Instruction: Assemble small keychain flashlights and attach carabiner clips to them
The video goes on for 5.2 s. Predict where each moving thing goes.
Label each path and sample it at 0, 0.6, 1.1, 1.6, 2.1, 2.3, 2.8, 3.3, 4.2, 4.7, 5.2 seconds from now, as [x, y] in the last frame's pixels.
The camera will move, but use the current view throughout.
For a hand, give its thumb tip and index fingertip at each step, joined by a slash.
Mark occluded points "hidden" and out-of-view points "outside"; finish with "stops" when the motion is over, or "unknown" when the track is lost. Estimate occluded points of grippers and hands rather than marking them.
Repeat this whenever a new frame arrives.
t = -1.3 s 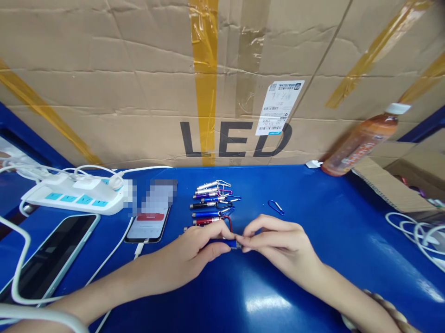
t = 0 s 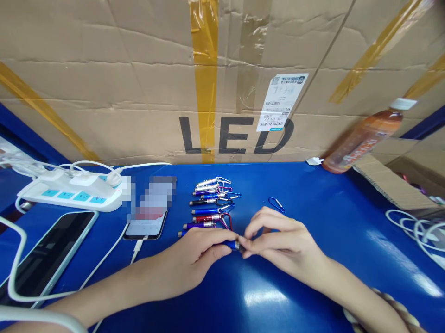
blue flashlight body: [227, 244] [227, 249] [226, 242] [226, 240] [224, 237] [223, 233] [215, 214] [207, 217] [210, 227] [213, 234] [217, 241]
silver flashlight end cap: [239, 245] [239, 250] [239, 241] [238, 239] [238, 237] [237, 233] [224, 210] [212, 209] [216, 212] [220, 220] [225, 229]
blue carabiner clip: [276, 203] [276, 203] [276, 203] [276, 203] [276, 203] [276, 203] [275, 204] [249, 210] [229, 246] [232, 251] [234, 250]
left hand: [230, 244]/[246, 252] [225, 248]/[232, 256] [226, 241]/[230, 249] [226, 239]/[231, 240] [228, 239]/[241, 231] [229, 236]/[240, 230] [220, 215]/[224, 221] [217, 211]/[219, 243] [225, 229]/[215, 242] [229, 233]/[218, 249] [232, 238]/[223, 259]
right hand: [245, 246]/[243, 258] [239, 243]/[244, 264] [237, 242]/[249, 254] [236, 240]/[246, 250] [236, 240]/[242, 244] [237, 236]/[237, 238] [278, 209]/[279, 210] [254, 216]/[252, 217] [236, 252]/[219, 233] [232, 254]/[226, 255] [236, 251]/[226, 243]

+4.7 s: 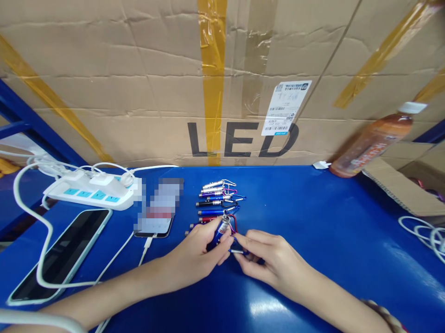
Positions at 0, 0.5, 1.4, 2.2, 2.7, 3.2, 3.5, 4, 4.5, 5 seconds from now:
blue flashlight body: [219, 233] [223, 240] [231, 250] [216, 260] [206, 249] [196, 260] [201, 258] [213, 253] stops
silver flashlight end cap: [226, 220] [231, 229] [241, 244] [230, 258] [220, 250] [261, 300] [267, 294] [239, 255] [231, 245] [233, 243]
blue carabiner clip: [238, 248] [239, 247] [250, 236] [235, 257] [230, 250] [251, 283] [257, 283] [248, 253] [242, 250] [241, 241]
left hand: [234, 232]/[224, 247] [238, 236]/[228, 256] [241, 243]/[238, 273] [221, 264]/[218, 267] [202, 253]/[198, 252] [193, 275]/[197, 259] [203, 259]/[206, 259] [220, 262]/[226, 247] [234, 250]/[237, 252] [227, 254]/[239, 245]
right hand: [237, 253]/[231, 254] [241, 250]/[232, 242] [252, 238]/[245, 226] [240, 257]/[239, 257] [240, 250]/[242, 256] [232, 298]/[226, 259] [264, 313]/[245, 267] [246, 252]/[242, 248] [243, 255]/[239, 250] [240, 242]/[245, 247]

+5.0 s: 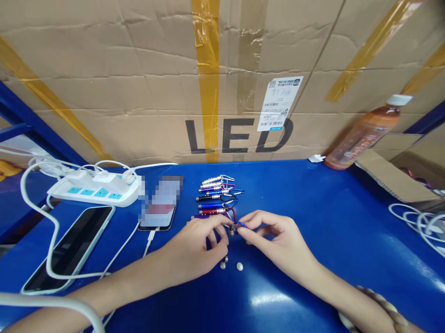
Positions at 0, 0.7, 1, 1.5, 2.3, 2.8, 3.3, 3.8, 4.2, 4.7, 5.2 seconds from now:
silver flashlight end cap: [231, 230] [228, 234] [228, 235] [232, 241] [221, 233] [226, 223] hidden hidden hidden hidden hidden
blue carabiner clip: [238, 227] [231, 243] [234, 242] [230, 239] [225, 232] [229, 223] [231, 230] [233, 230] [233, 229] [236, 228] [232, 229]
left hand: [226, 241]/[237, 233] [232, 243]/[236, 241] [229, 242]/[235, 238] [242, 247]/[241, 242] [235, 243]/[241, 232] [228, 222]/[227, 241] [231, 225]/[225, 249] [232, 224]/[228, 230] [234, 225]/[229, 233] [237, 227]/[234, 228] [241, 239]/[234, 240]
right hand: [238, 228]/[242, 234] [230, 229]/[238, 239] [230, 231]/[236, 235] [234, 236]/[215, 224] [233, 234]/[225, 228] [239, 231]/[227, 219] [235, 236]/[224, 221] [237, 240]/[231, 225] [238, 238]/[231, 225] [238, 236]/[231, 224] [237, 240]/[228, 226]

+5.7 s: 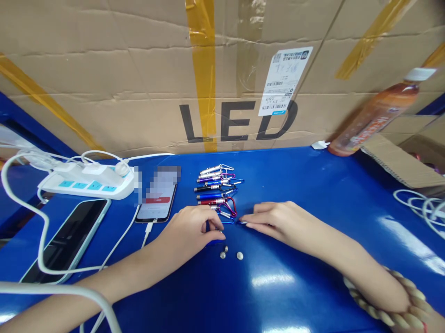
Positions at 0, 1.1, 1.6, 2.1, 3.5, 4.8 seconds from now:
blue flashlight body: [216, 241] [212, 232] [212, 230] [214, 227] [216, 221] [219, 222]
silver button battery: [226, 249] [226, 249] [218, 254] [229, 227] hidden hidden
left hand: [224, 234]/[221, 233] [216, 235]/[218, 229] [218, 233]/[219, 228] [220, 234]/[227, 230] [222, 225]/[223, 225] [226, 223]/[233, 226]
right hand: [248, 223]/[241, 225] [223, 258]/[217, 249] [221, 261]/[215, 254] [232, 230]/[229, 229] [219, 255]/[217, 254] [234, 256]/[231, 230]

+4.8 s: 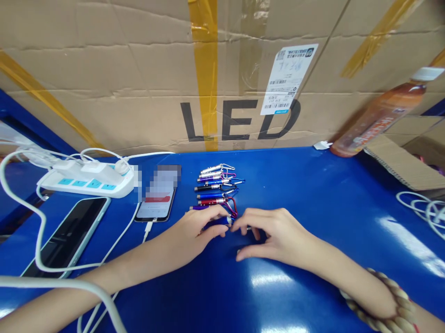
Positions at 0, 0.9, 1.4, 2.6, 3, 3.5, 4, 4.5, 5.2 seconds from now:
blue flashlight body: [220, 222] [220, 227] [217, 220] [227, 235] [208, 195] [217, 210] [222, 224] [225, 238] [230, 234]
silver flashlight end cap: hidden hidden [235, 228] [235, 228] [215, 229] [228, 231] [240, 232] [245, 214] [242, 233]
silver button battery: [239, 252] [233, 226] hidden hidden hidden hidden hidden hidden hidden
left hand: [226, 224]/[234, 227] [227, 230]/[226, 241] [227, 219]/[226, 228] [236, 240]/[239, 248] [217, 195]/[217, 208] [225, 209]/[227, 219] [231, 225]/[225, 243] [236, 243]/[232, 253] [235, 235]/[237, 249]
right hand: [234, 257]/[232, 231] [238, 232]/[232, 229] [237, 234]/[234, 227] [237, 235]/[236, 235] [234, 230]/[222, 218] [228, 242]/[219, 242] [231, 241]/[236, 235] [241, 214]/[237, 213] [243, 237]/[242, 231]

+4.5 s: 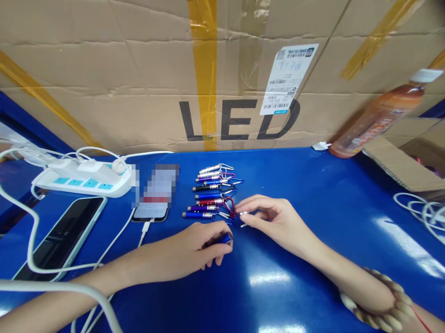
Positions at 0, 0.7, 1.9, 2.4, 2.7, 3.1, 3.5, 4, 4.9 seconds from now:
blue flashlight body: [222, 240] [228, 236] [224, 262] [228, 231] [231, 233] [227, 224] [229, 233] [230, 241] [227, 231]
silver flashlight end cap: [243, 215] [240, 235] [235, 270] [241, 230] [244, 232] [237, 222] [240, 231] [241, 239] [236, 229]
left hand: [233, 244]/[230, 254] [233, 236]/[235, 250] [224, 242]/[232, 252] [230, 229]/[240, 238] [231, 231]/[243, 230] [226, 222]/[231, 240] [230, 230]/[237, 247] [231, 240]/[234, 250] [227, 232]/[244, 227]
right hand: [239, 215]/[235, 214] [241, 239]/[240, 233] [236, 265]/[237, 278] [242, 230]/[241, 229] [244, 236]/[248, 239] [245, 228]/[239, 222] [251, 236]/[243, 236] [246, 238]/[248, 251] [234, 235]/[248, 241]

